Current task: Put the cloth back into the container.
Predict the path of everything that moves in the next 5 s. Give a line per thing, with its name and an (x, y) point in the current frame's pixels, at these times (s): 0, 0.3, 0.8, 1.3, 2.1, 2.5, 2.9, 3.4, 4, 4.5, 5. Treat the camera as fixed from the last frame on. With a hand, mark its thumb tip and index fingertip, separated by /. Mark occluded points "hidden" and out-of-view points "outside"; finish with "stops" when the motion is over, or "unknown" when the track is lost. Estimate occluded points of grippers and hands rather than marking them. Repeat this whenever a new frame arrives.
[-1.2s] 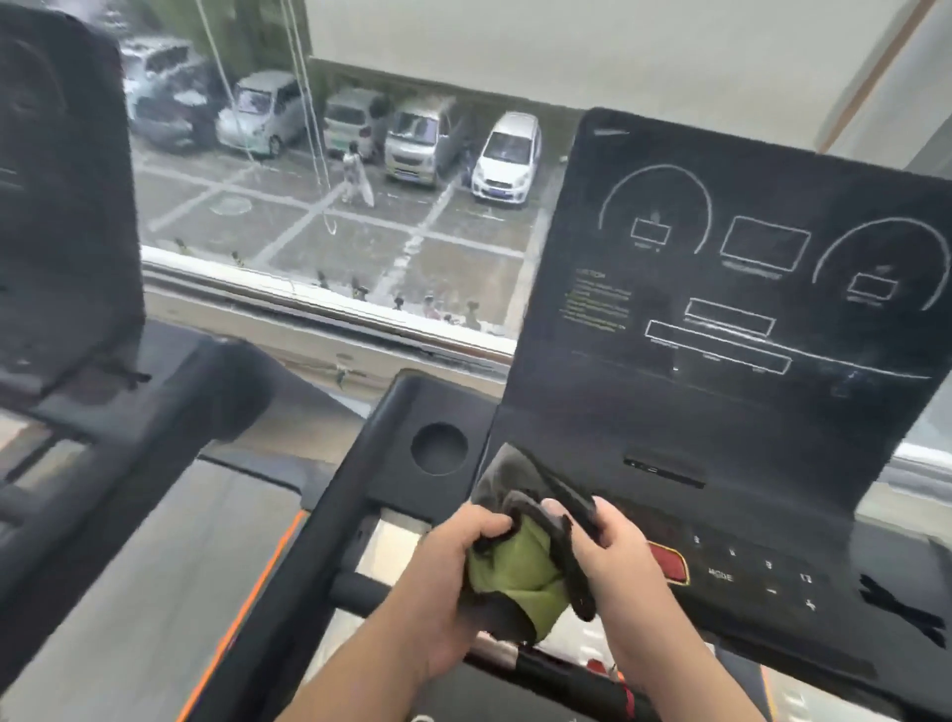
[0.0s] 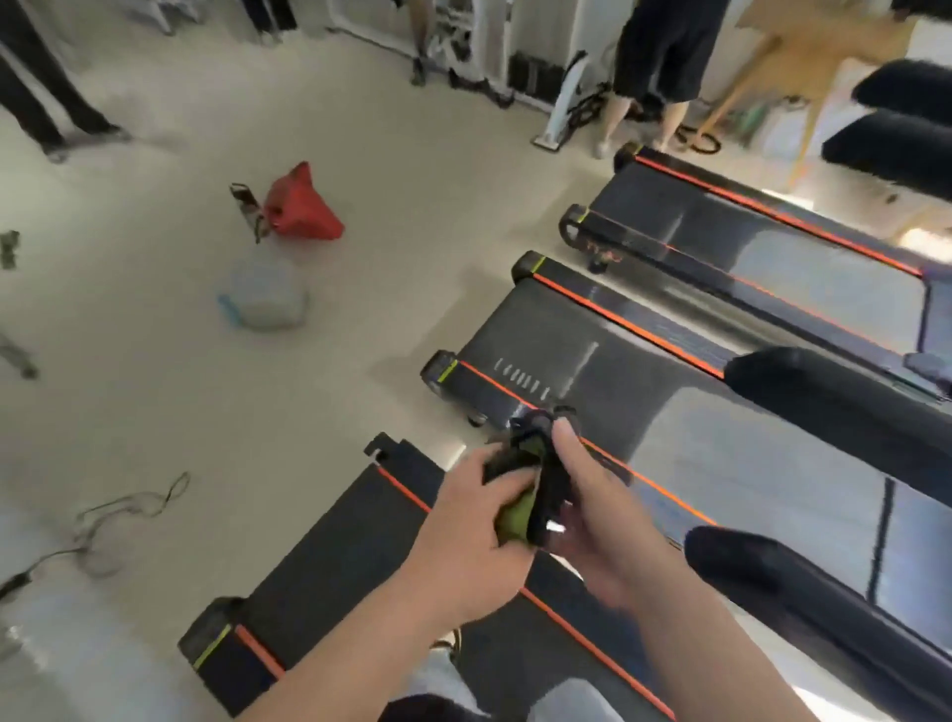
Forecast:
gray and green cloth: (531, 479) (431, 463) (255, 413) (26, 290) (142, 188) (159, 160) (158, 126) (161, 131) (153, 160) (233, 233) (240, 256)
left hand: (537, 529)/(559, 480) (397, 478)/(402, 441) (240, 439)/(247, 419) outside/(43, 283) (145, 181)/(153, 181) (143, 148)/(164, 165) (153, 178)/(153, 183) (150, 130)/(173, 137) (166, 157)/(177, 153) (230, 210)/(232, 212) (237, 228)/(235, 233)
right hand: (553, 431)/(520, 448) (446, 403)/(410, 425) (260, 342)/(232, 386) (21, 240)/(23, 277) (156, 179)/(175, 199) (173, 152)/(169, 158) (170, 108)/(169, 117) (164, 99)/(166, 118) (156, 135)/(158, 153) (243, 255)/(245, 262) (269, 251)/(269, 256)

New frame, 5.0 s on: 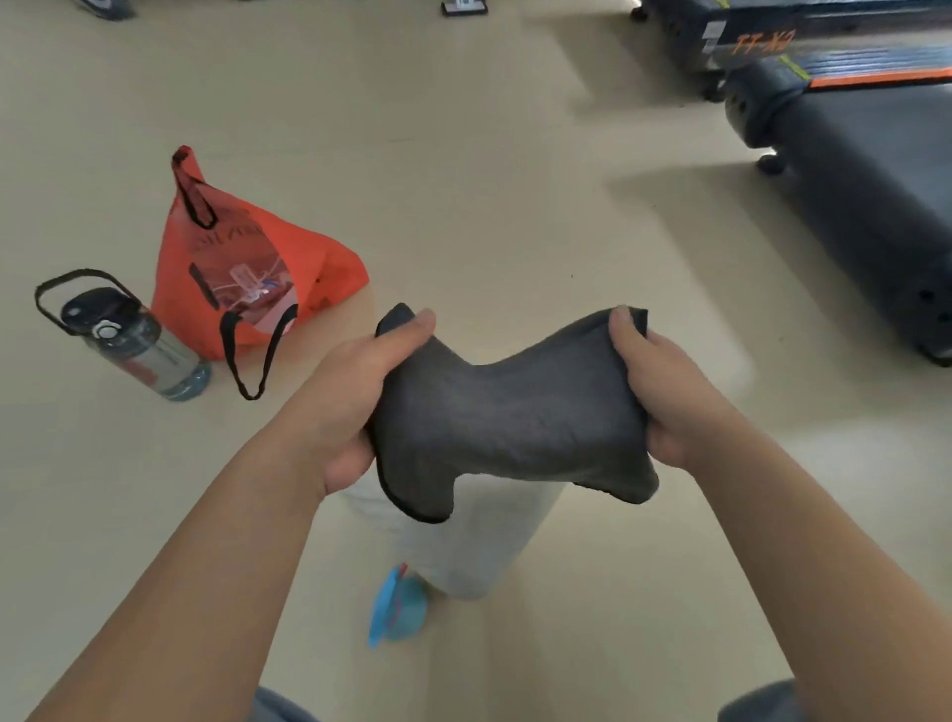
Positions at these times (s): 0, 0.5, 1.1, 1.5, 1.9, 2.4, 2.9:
gray and green cloth: (513, 418) (491, 427) (471, 480) (478, 478) (488, 471) (450, 475) (487, 485)
left hand: (438, 315)/(454, 339) (382, 346)/(391, 355) (352, 454)/(370, 457) (420, 461)/(387, 455) (435, 437)/(432, 422) (395, 428)/(375, 424) (491, 445)/(489, 421)
right hand: (612, 310)/(586, 336) (591, 350)/(572, 360) (573, 514)/(559, 504) (555, 451)/(562, 465) (542, 439)/(538, 443) (531, 453)/(524, 453) (523, 467)/(515, 498)

